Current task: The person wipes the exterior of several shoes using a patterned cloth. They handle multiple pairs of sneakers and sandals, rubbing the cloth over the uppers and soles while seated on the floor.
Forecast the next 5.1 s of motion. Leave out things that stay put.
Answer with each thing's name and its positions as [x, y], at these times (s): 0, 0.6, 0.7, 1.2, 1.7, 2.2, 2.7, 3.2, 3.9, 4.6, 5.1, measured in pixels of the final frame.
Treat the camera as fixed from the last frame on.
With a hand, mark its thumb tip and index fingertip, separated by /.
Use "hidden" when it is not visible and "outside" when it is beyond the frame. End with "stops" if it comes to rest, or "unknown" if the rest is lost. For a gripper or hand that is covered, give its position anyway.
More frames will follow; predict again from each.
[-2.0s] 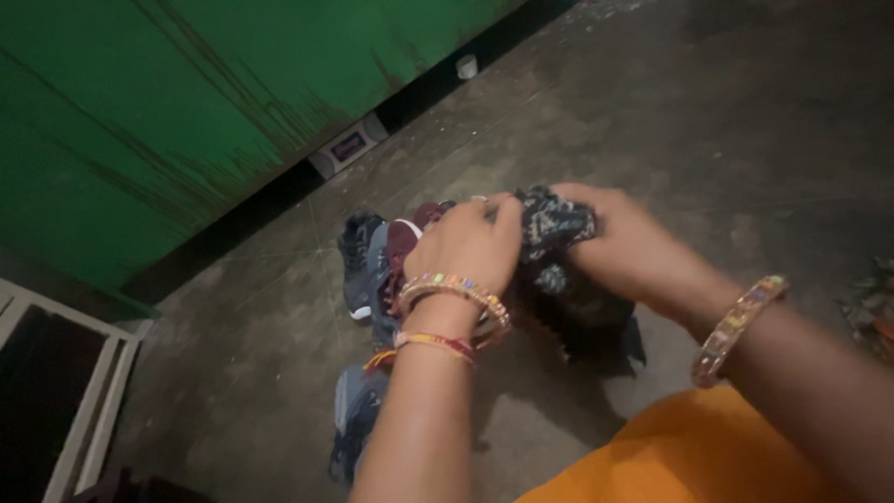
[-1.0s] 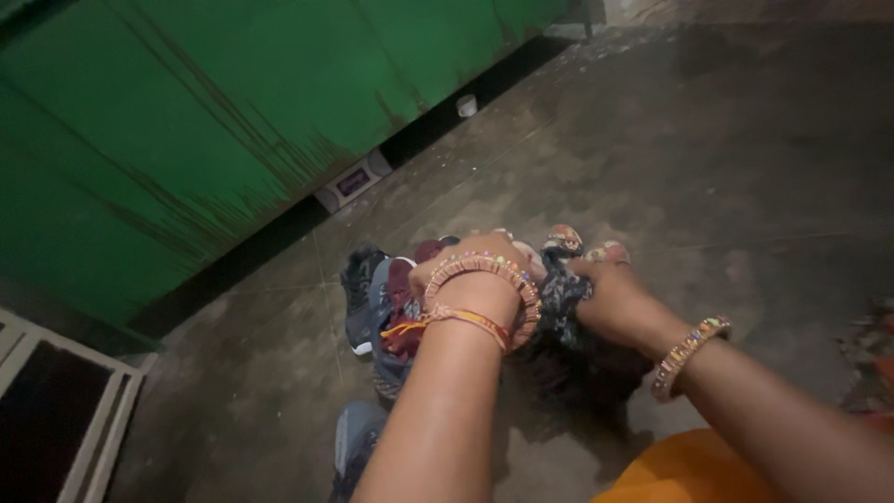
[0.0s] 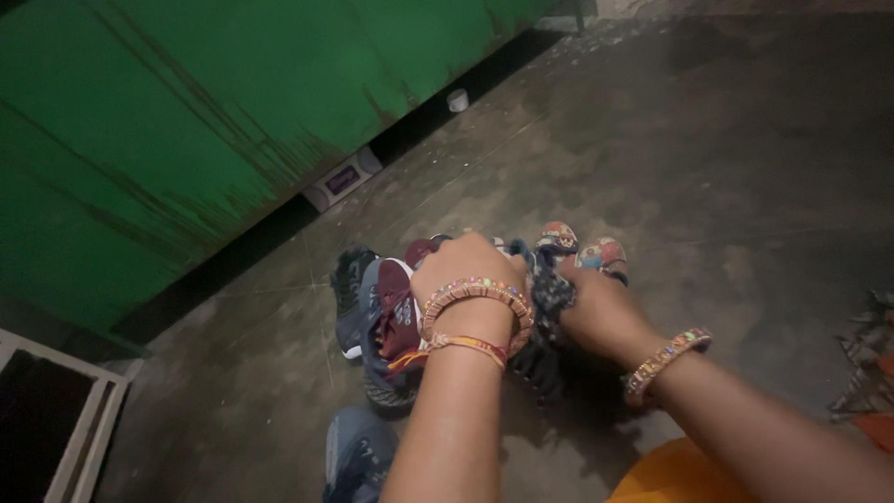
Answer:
left hand: [512, 259]/[478, 262] [519, 243]/[480, 257] [516, 244]/[480, 260] [509, 243]/[486, 258] [512, 241]/[488, 258] [508, 243]/[488, 262] [510, 241]/[489, 256] [511, 241]/[488, 258] [513, 242]/[489, 257] [512, 241]/[488, 259] [505, 240]/[483, 253]
right hand: [565, 307]/[551, 265] [578, 319]/[566, 279] [576, 321]/[566, 281] [570, 329]/[567, 268] [576, 310]/[560, 254] [570, 308]/[558, 262] [575, 314]/[560, 270] [579, 323]/[574, 267] [571, 313]/[561, 268] [572, 304]/[558, 267] [564, 306]/[556, 262]

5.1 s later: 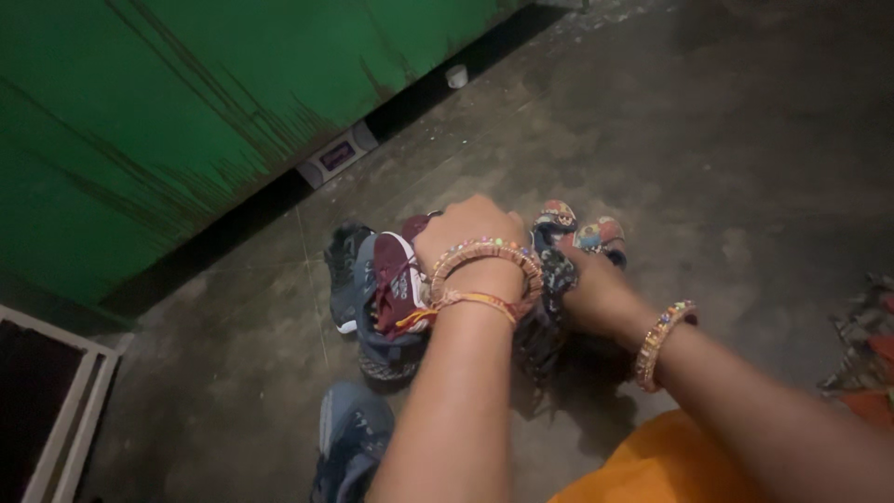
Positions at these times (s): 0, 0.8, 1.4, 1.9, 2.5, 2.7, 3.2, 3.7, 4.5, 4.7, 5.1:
dark patterned cloth: [555, 282] [551, 259] [543, 263] [551, 283] [550, 281] [544, 257] [545, 266] [548, 280] [548, 254] [540, 260] [571, 284]
pink sneaker with cream sole: hidden hidden hidden hidden hidden [544, 314] [534, 316] [529, 323] [523, 332] [513, 320] [527, 358]
left hand: [505, 218]/[481, 231] [507, 216]/[483, 232] [501, 216]/[480, 233] [502, 216]/[484, 233] [505, 217]/[487, 232] [501, 216]/[484, 232] [503, 218]/[484, 236] [505, 217]/[485, 237] [478, 327]/[471, 306] [479, 341]/[466, 306] [511, 355]/[483, 324]
right hand: [562, 288]/[554, 243] [561, 281]/[539, 239] [550, 280]/[537, 230] [552, 297]/[555, 241] [547, 293]/[556, 240] [537, 278]/[531, 231] [540, 280]/[532, 240] [561, 293]/[556, 241] [575, 267]/[553, 221] [569, 273]/[544, 218] [547, 360]/[506, 301]

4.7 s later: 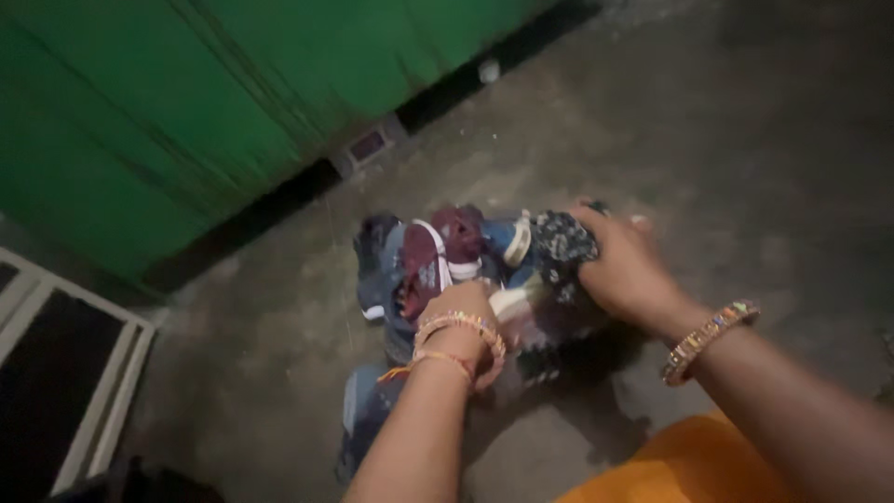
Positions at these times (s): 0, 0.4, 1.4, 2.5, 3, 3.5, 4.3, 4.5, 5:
dark patterned cloth: [564, 254] [595, 280] [585, 271] [586, 272] [581, 276] [577, 288] [592, 290] [584, 285] [597, 293]
pink sneaker with cream sole: [534, 314] [547, 353] [555, 331] [549, 327] [548, 326] [539, 336] hidden hidden hidden
left hand: [499, 334]/[487, 299] [531, 349]/[502, 317] [534, 357]/[506, 307] [543, 371]/[507, 310] [551, 369]/[505, 311] [542, 368]/[499, 312] [542, 369]/[500, 309] [544, 370]/[500, 311] [542, 381]/[499, 311]
right hand: [593, 268]/[569, 212] [568, 355]/[528, 294] [588, 328]/[567, 276] [598, 307]/[584, 266] [594, 308]/[585, 270] [580, 318]/[565, 274] [566, 348]/[546, 295] [575, 333]/[557, 287] [567, 354]/[550, 300]

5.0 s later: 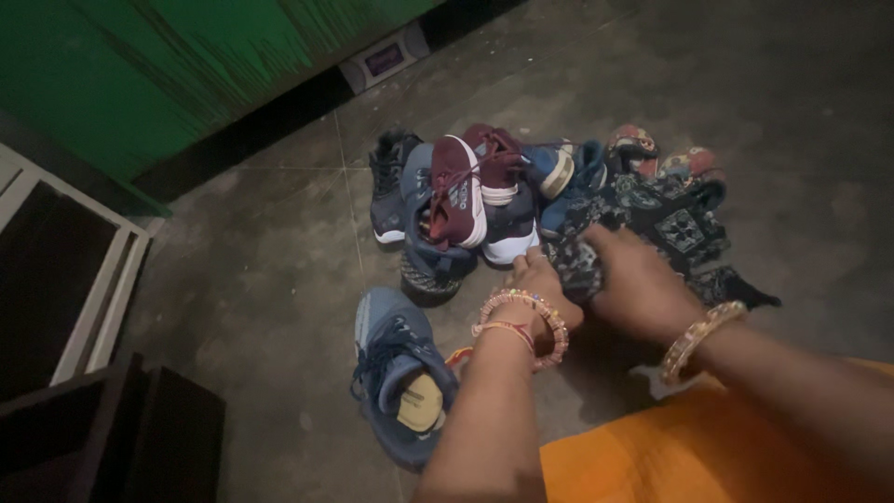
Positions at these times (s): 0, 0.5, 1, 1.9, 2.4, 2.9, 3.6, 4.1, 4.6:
dark patterned cloth: [643, 228] [637, 223] [632, 224] [636, 219] [638, 219] [627, 212] [644, 234] [641, 230] [628, 186]
pink sneaker with cream sole: hidden hidden hidden [576, 273] [579, 276] [571, 269] hidden hidden [591, 260]
left hand: [570, 317]/[527, 246] [570, 314]/[524, 245] [568, 315]/[523, 247] [574, 304]/[530, 246] [571, 296]/[531, 244] [563, 290]/[535, 243] [561, 303]/[532, 248] [562, 300]/[534, 248] [589, 294]/[534, 235]
right hand: [602, 290]/[589, 234] [594, 287]/[584, 231] [597, 290]/[577, 234] [613, 271]/[609, 224] [601, 286]/[602, 228] [609, 280]/[623, 213] [589, 308]/[592, 243] [598, 304]/[599, 234] [645, 221]/[646, 142]

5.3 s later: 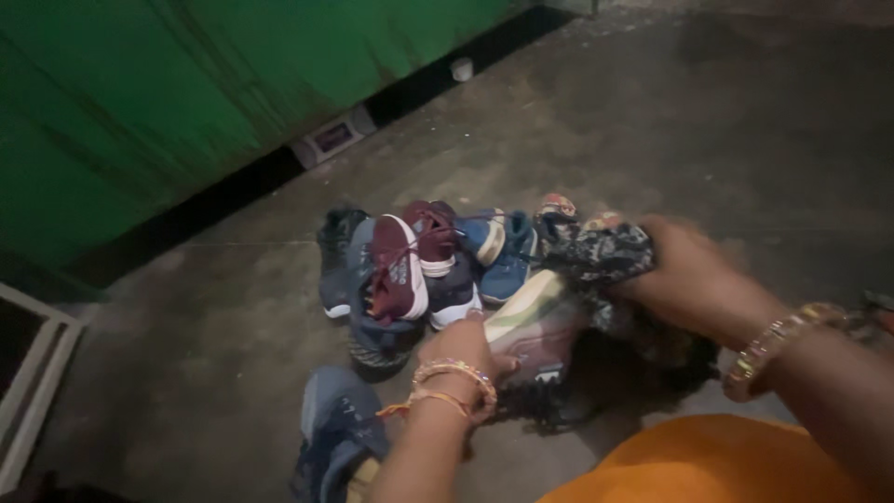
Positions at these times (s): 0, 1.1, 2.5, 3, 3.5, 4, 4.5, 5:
dark patterned cloth: [615, 263] [542, 335] [564, 311] [551, 315] [543, 326] [535, 327] stops
pink sneaker with cream sole: [513, 340] [490, 360] [503, 356] [496, 355] stops
left hand: [515, 369]/[476, 319] [509, 376]/[486, 330] [530, 386]/[484, 330] [527, 385]/[482, 324] [520, 382]/[481, 325] [503, 365]/[481, 323] [507, 365]/[483, 324] [499, 351]/[484, 322]
right hand: [600, 282]/[617, 246] [561, 350]/[531, 320] [585, 321]/[577, 299] [580, 325]/[556, 283] [567, 346]/[543, 297] [555, 347]/[528, 300] [561, 351]/[527, 300] [559, 363]/[530, 319]

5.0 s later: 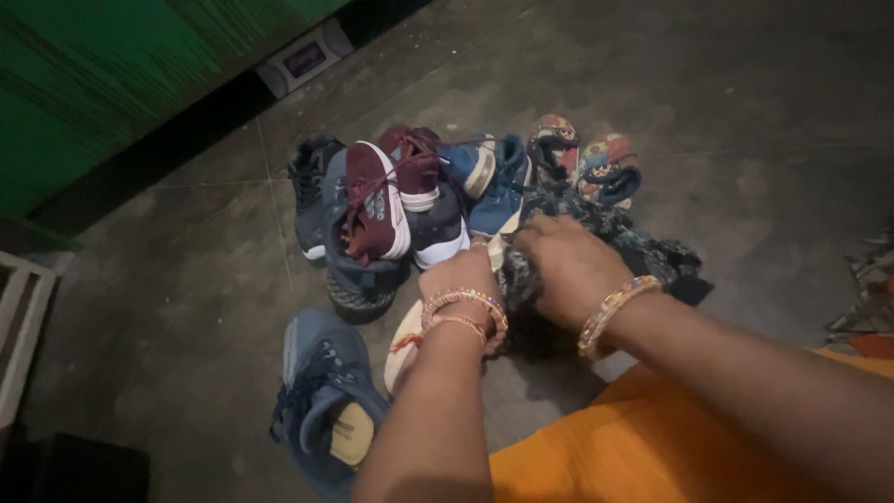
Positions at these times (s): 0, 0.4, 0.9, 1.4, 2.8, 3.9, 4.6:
dark patterned cloth: [528, 265] [541, 258] [547, 247] [563, 237] [530, 257] [530, 259] [552, 237]
left hand: [492, 286]/[477, 258] [516, 312]/[475, 263] [521, 316]/[474, 262] [527, 317]/[475, 262] [503, 291]/[476, 254] [503, 304]/[474, 259] [526, 315]/[474, 260]
right hand: [554, 294]/[524, 251] [560, 273]/[542, 231] [570, 271]/[553, 225] [576, 261]/[583, 221] [560, 265]/[529, 221] [559, 270]/[522, 222] [574, 265]/[562, 218]

